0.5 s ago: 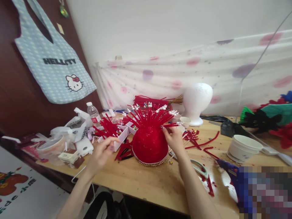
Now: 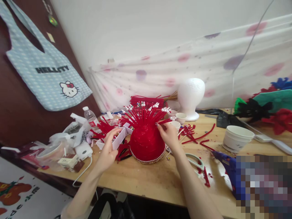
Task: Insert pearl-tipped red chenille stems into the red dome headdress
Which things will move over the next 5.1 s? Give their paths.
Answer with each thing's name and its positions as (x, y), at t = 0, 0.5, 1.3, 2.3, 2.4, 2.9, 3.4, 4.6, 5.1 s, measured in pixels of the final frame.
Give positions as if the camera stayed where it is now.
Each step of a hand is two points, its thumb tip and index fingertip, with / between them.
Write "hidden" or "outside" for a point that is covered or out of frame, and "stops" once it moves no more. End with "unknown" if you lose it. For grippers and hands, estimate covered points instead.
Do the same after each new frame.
left hand: (117, 148)/(122, 131) (154, 139)/(154, 130) (157, 142)/(153, 131) (155, 141)/(154, 131) (156, 141)/(154, 130) (156, 140)/(154, 132) (154, 150)/(156, 153) (143, 141)/(148, 141) (127, 142)/(128, 139)

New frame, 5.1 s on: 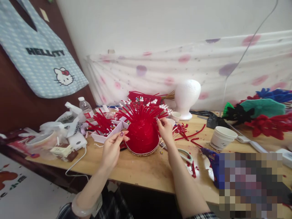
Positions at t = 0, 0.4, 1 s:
left hand: (126, 134)/(126, 132) (124, 140)/(124, 135) (129, 144)/(126, 134)

